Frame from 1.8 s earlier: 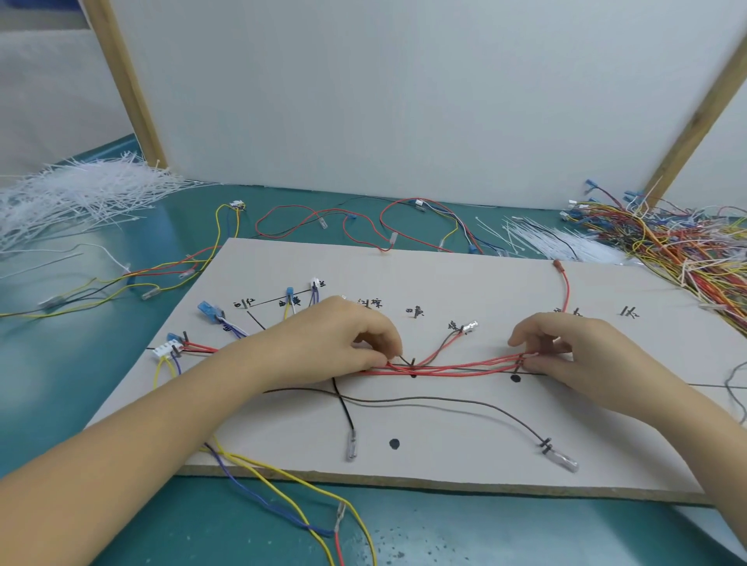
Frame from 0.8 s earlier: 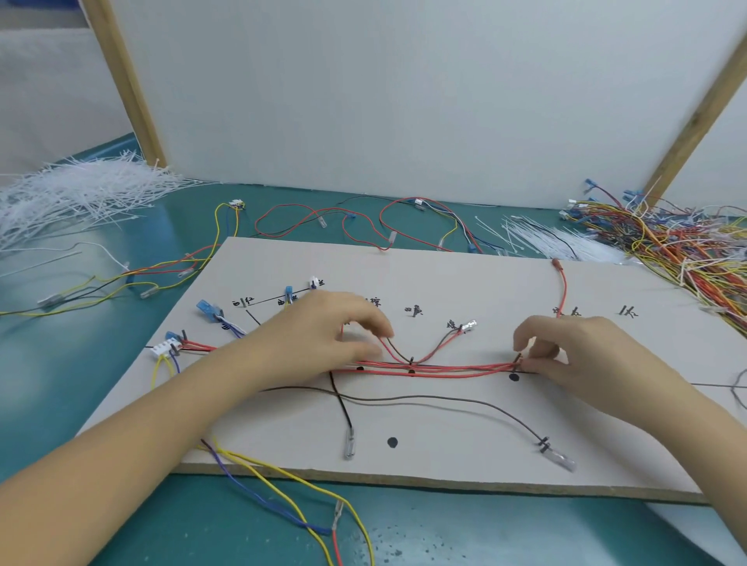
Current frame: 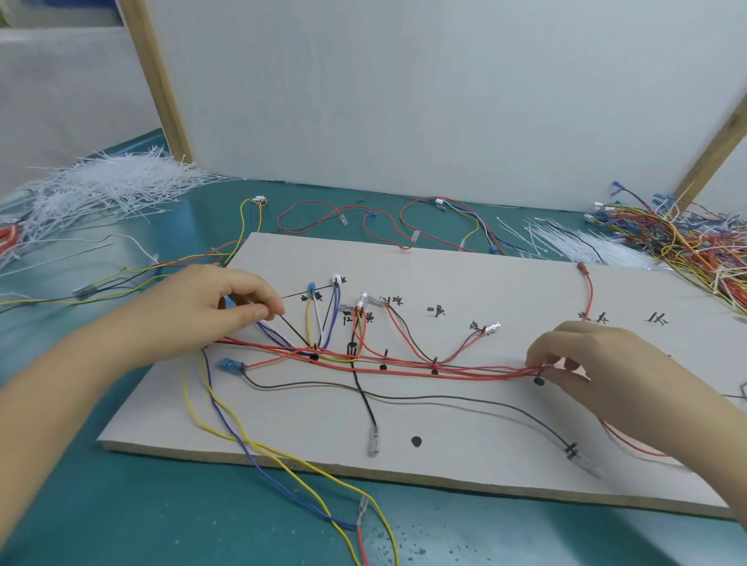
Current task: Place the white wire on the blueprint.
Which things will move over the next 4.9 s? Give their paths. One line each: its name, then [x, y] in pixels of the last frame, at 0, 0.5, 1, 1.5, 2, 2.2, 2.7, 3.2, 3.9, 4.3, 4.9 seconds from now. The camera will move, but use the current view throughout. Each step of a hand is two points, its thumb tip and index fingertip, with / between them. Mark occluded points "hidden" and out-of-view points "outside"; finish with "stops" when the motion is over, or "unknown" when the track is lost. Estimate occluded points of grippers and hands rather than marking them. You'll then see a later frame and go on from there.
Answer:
left hand: [267, 310]/[286, 316] [367, 329]/[373, 344] [349, 346]/[349, 350] [344, 355]/[350, 351] [343, 345]/[358, 339] [332, 348]/[353, 338] [338, 358]/[357, 346] [335, 371]/[357, 352] [221, 354]/[250, 352] [213, 368]/[241, 364] [208, 373]/[238, 371]
right hand: [539, 366]/[521, 366] [550, 369]/[533, 364] [548, 367]/[530, 364] [538, 367]/[530, 364] [550, 374]/[538, 363] [551, 374]/[538, 360] [543, 367]/[536, 357] [557, 380]/[553, 377] [545, 381]/[537, 375] [558, 381]/[548, 378] [565, 389]/[543, 371]

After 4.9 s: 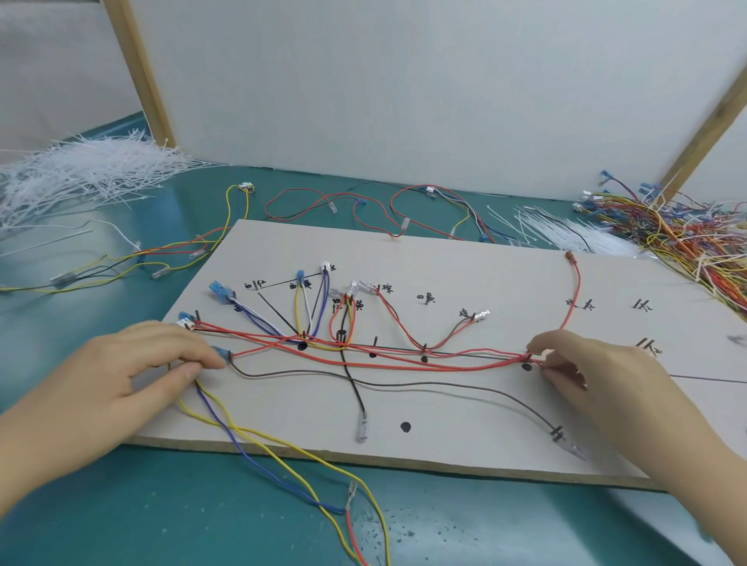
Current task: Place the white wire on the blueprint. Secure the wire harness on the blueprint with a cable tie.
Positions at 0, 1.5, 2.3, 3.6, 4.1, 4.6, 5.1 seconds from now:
red wire bundle: [414, 362] [394, 351] stops
blue wire: [237, 443] [237, 443] [210, 456] [290, 377] [277, 362] [298, 361] [291, 296]
yellow wire: [303, 452] [303, 452] [303, 452] [303, 452] [325, 453] [365, 465] [244, 450]
long yellow wire: [299, 478] [299, 478] [299, 478] [299, 478] [370, 499] [342, 501] [312, 447]
left hand: [193, 361]/[225, 359] [173, 365]/[196, 361] [168, 347]/[181, 341] [234, 404]/[246, 411] [347, 481]/[359, 439] [354, 453]/[355, 444] [377, 488]/[382, 488]
right hand: [551, 374]/[531, 356] [189, 342]/[201, 338] [176, 346]/[192, 338] [273, 363]/[279, 376] [292, 370]/[283, 382] [312, 366]/[306, 385] [367, 294]/[370, 292]

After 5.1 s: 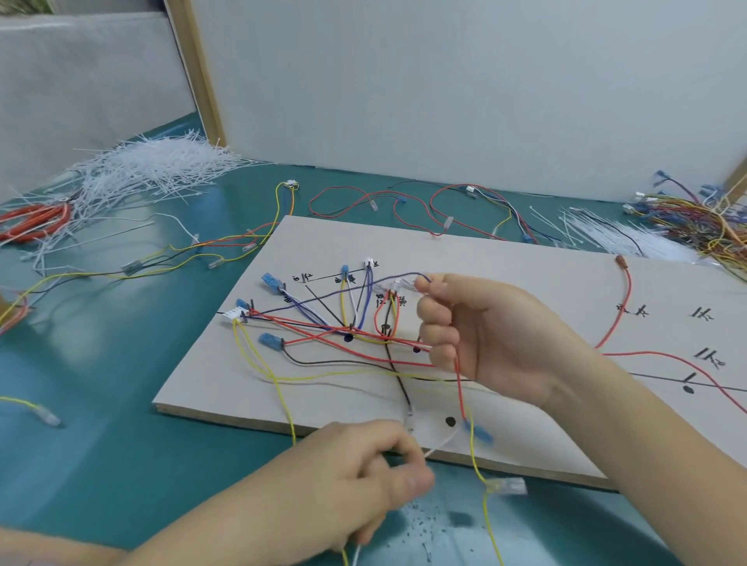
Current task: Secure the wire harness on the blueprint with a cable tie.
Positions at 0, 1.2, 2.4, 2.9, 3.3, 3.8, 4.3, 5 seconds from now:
blue wire: [350, 288] [362, 308] [404, 317] [373, 272] [363, 296] [361, 299] [367, 265] [367, 265]
white wire with blue terminal: [438, 447] [459, 465] [481, 481] [338, 402] [290, 382] [271, 388] [267, 397] [380, 405]
left hand: [432, 476]/[431, 478] [484, 453]/[487, 411] [364, 328]/[357, 323] [365, 308]/[363, 309] [328, 236]/[336, 241] [298, 270]/[309, 265] [292, 282]/[309, 276] [326, 287]/[332, 287]
right hand: [419, 289]/[422, 288] [449, 317]/[430, 315] [447, 308]/[427, 318] [386, 239]/[395, 238] [369, 255]/[377, 256] [364, 254]/[367, 248] [293, 305]/[275, 310] [363, 346]/[350, 350]

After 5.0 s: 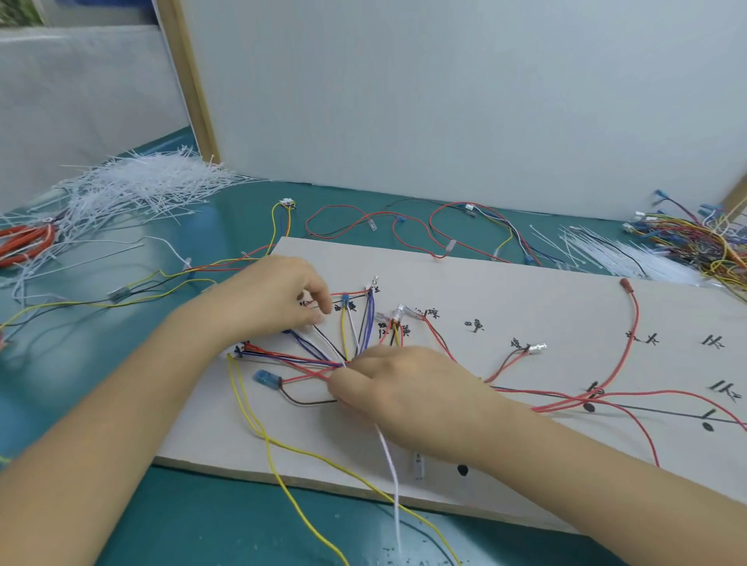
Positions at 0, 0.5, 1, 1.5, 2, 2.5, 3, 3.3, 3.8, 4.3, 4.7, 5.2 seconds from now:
white wire with blue terminal: [385, 447] [445, 441] [457, 445] [446, 430] [433, 428] [427, 425] [479, 413] [520, 418] [572, 410] [614, 405] [622, 392] [609, 396]
left hand: [325, 315]/[332, 316] [353, 384]/[357, 359] [368, 368]/[370, 366] [362, 367]/[370, 365] [362, 365]/[364, 365] [355, 375]/[354, 367] [401, 379]/[400, 383] [475, 393]/[478, 370] [514, 389]/[518, 388] [566, 394]/[570, 390] [577, 398]/[577, 392] [579, 393]/[583, 394]
right hand: [367, 385]/[352, 389] [434, 411]/[416, 417] [459, 428]/[426, 433] [428, 437]/[418, 421] [427, 432]/[412, 419] [450, 439]/[440, 447] [510, 423]/[494, 423] [529, 417]/[517, 423] [576, 413]/[586, 394] [602, 406]/[607, 414] [606, 383]/[609, 376] [598, 389]/[584, 392]

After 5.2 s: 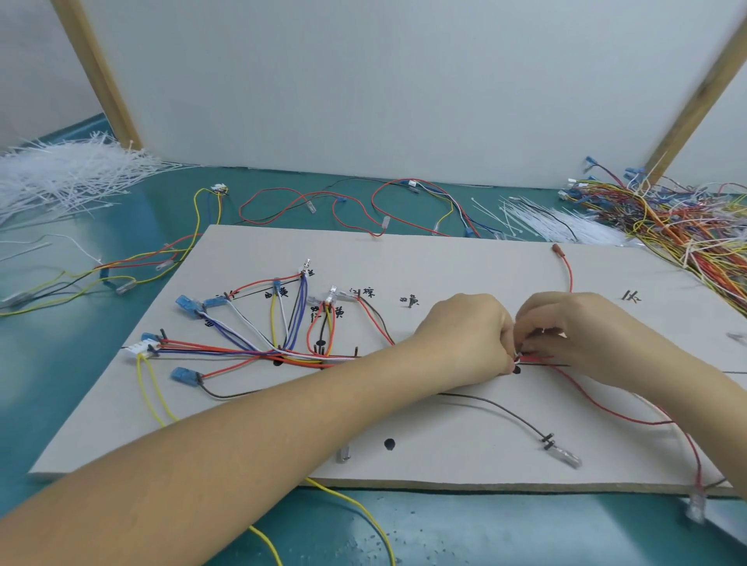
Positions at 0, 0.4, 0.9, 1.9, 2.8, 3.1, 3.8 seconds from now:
white wire with blue terminal: [517, 356] [516, 354] [402, 373] stops
yellow wire: [266, 540] [266, 540] [266, 540] [272, 472] [396, 355] [414, 391] [456, 404]
left hand: [509, 356]/[512, 357] [508, 357]/[512, 355] [339, 263]/[361, 273] [197, 246]/[219, 248] [318, 345]/[333, 346] [342, 392]/[345, 390] [346, 380]/[350, 386]
right hand: [528, 351]/[514, 355] [547, 359]/[519, 360] [511, 313]/[484, 311] [163, 366]/[200, 363] [454, 360]/[456, 378] [480, 387]/[474, 398] [568, 432]/[545, 407]

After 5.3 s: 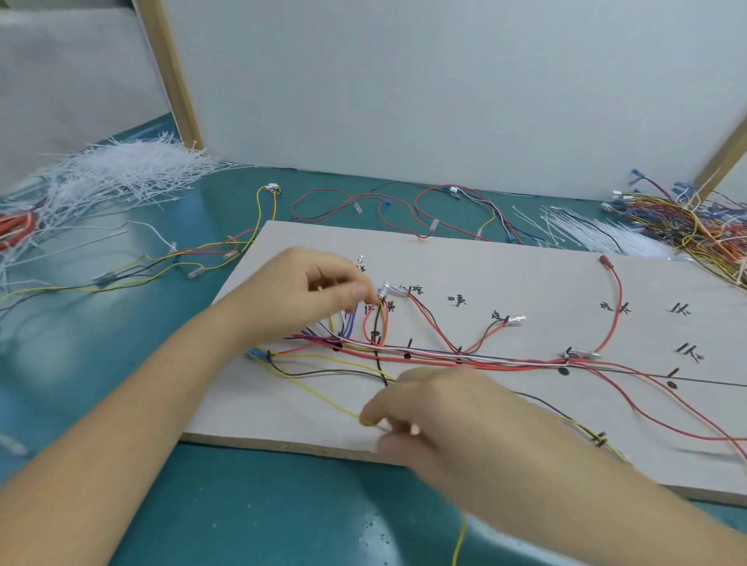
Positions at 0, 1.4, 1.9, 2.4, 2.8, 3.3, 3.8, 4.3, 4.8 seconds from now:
long yellow wire: [350, 413] [454, 334] [436, 313] [426, 341] [478, 363] [515, 347] [527, 355] stops
left hand: [372, 292]/[380, 307] [471, 361]/[462, 315] [440, 254]/[453, 264] [433, 319]/[436, 322] [466, 345]/[452, 351] [461, 341]/[438, 343] [470, 348]/[451, 350] stops
right hand: [366, 418]/[346, 405] [472, 289]/[469, 291] [462, 291]/[463, 292] [463, 289]/[442, 281] [468, 337]/[455, 313] [533, 345]/[520, 350] [579, 350]/[576, 361] [596, 309]/[582, 335] [587, 302]/[568, 312]

